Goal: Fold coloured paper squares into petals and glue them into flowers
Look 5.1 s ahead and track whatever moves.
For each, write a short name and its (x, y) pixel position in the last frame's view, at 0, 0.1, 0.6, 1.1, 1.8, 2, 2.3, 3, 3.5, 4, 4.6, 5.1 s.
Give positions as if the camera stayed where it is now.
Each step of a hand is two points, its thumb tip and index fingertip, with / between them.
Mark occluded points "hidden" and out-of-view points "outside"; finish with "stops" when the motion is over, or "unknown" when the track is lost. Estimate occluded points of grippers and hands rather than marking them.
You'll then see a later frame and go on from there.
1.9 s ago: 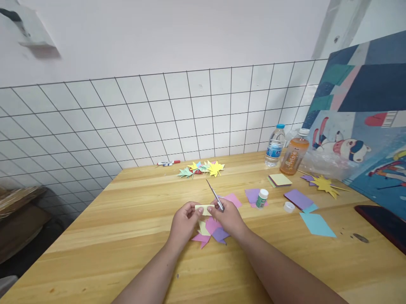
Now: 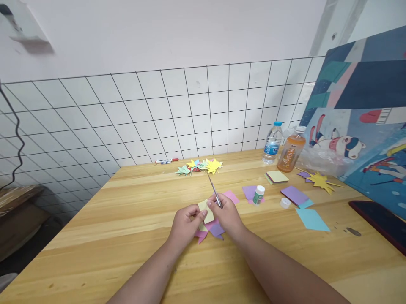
pale yellow paper: (206, 211) (206, 212) (201, 209) (198, 205) (196, 199) (186, 194) (180, 194) stops
silver craft knife: (215, 192) (213, 192) (210, 195) (205, 200) (209, 197) (203, 193) (196, 202) stops
left hand: (206, 212)/(202, 221) (207, 212)/(203, 221) (200, 203)/(202, 204) (195, 201)/(199, 205) (201, 203)/(203, 202) (190, 197)/(191, 196) (183, 196)/(183, 197) (183, 197)/(184, 198) (183, 197)/(182, 198) (182, 197)/(182, 198) (183, 197)/(183, 199) (190, 197)/(190, 196)
right hand: (208, 200)/(210, 204) (208, 201)/(208, 203) (205, 203)/(204, 206) (204, 205)/(205, 211) (208, 201)/(208, 206) (211, 198)/(207, 194) (207, 205)/(202, 200) stops

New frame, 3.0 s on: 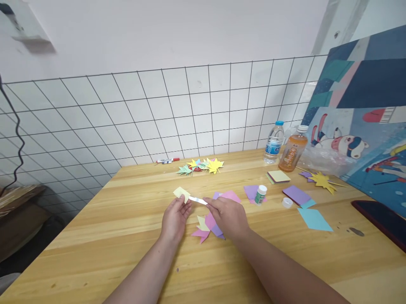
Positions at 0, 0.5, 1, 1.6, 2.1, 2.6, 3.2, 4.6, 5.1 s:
pale yellow paper: (181, 194) (182, 194) (181, 195) (182, 195) (184, 195) (184, 195) (187, 195) (192, 198) (192, 201)
left hand: (185, 197)/(185, 198) (184, 197)/(183, 198) (184, 197)/(184, 198) (185, 196)/(184, 198) (191, 197)/(191, 195) (192, 197)/(189, 193) (195, 198)/(192, 193) (200, 202)/(199, 194) (191, 196)/(192, 195)

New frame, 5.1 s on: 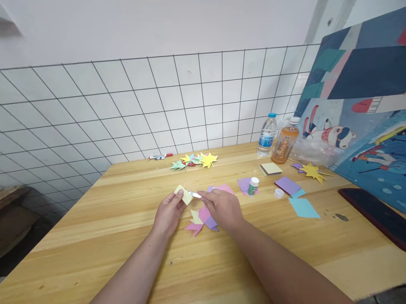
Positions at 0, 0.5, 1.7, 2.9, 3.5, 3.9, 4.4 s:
pale yellow paper: (185, 196) (185, 196) (191, 199) (197, 194) (193, 198) (193, 199) (193, 201)
silver craft knife: (197, 195) (198, 195) (198, 193) (210, 186) stops
left hand: (184, 191)/(185, 190) (186, 192)/(188, 192) (191, 195)/(195, 194) (184, 190)/(176, 184) (193, 196)/(195, 200) (195, 197)/(195, 200) (188, 202)/(195, 199)
right hand: (204, 197)/(199, 193) (205, 197)/(200, 192) (206, 196)/(201, 191) (204, 197)/(202, 199) (205, 199)/(197, 188) (199, 200)/(198, 204) (201, 197)/(199, 203)

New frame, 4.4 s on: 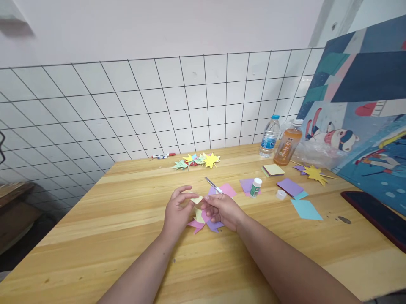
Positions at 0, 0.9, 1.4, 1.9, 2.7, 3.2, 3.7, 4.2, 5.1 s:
left hand: (191, 201)/(198, 198) (188, 203)/(200, 201) (189, 204)/(201, 201) (188, 203)/(200, 201) (202, 199)/(200, 202) (202, 205)/(202, 202) (197, 203)/(199, 207) (201, 205)/(201, 208) (196, 207)/(198, 207)
right hand: (204, 196)/(202, 202) (202, 202)/(204, 206) (203, 202)/(204, 205) (203, 202)/(204, 207) (201, 202)/(203, 206) (203, 206)/(208, 205) stops

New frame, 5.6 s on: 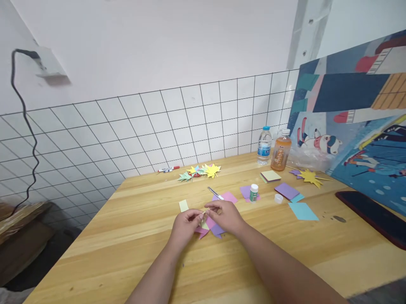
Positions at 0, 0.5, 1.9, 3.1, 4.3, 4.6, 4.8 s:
pale yellow paper: (204, 215) (206, 215) (191, 205) (193, 206) stops
green and white glue stick: (254, 193) (254, 193) (254, 193) (206, 212) (208, 214) (209, 210) (216, 196)
left hand: (205, 213)/(206, 215) (209, 216)/(208, 218) (194, 204)/(193, 204) (198, 206)/(196, 207) (201, 207)/(200, 205) (200, 207)/(199, 205) (197, 207)/(195, 204)
right hand: (208, 211)/(204, 208) (208, 210)/(206, 209) (244, 192)/(268, 175) (207, 216)/(203, 209) (209, 218)/(207, 214) (210, 215)/(209, 211) (216, 199)/(215, 192)

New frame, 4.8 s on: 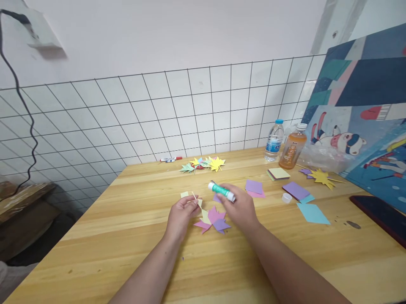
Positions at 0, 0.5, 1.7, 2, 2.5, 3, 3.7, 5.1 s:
pale yellow paper: (197, 201) (196, 200) (189, 198) (190, 197) (198, 202) (209, 205) (224, 210) (224, 210)
green and white glue stick: (221, 191) (245, 172) (234, 181) (234, 181) (234, 181) (234, 181) (233, 181) (225, 186)
left hand: (199, 200)/(198, 197) (199, 199)/(196, 197) (189, 198)/(189, 194) (189, 197)/(189, 193) (200, 201)/(196, 202) (210, 221)/(215, 214) (224, 247)/(223, 224) (214, 243)/(217, 223)
right hand: (221, 194)/(220, 186) (244, 175)/(237, 173) (240, 184)/(247, 166) (238, 189)/(239, 177) (203, 211)/(202, 208) (233, 195)/(234, 199) (239, 186)/(236, 180) (226, 188)/(229, 186)

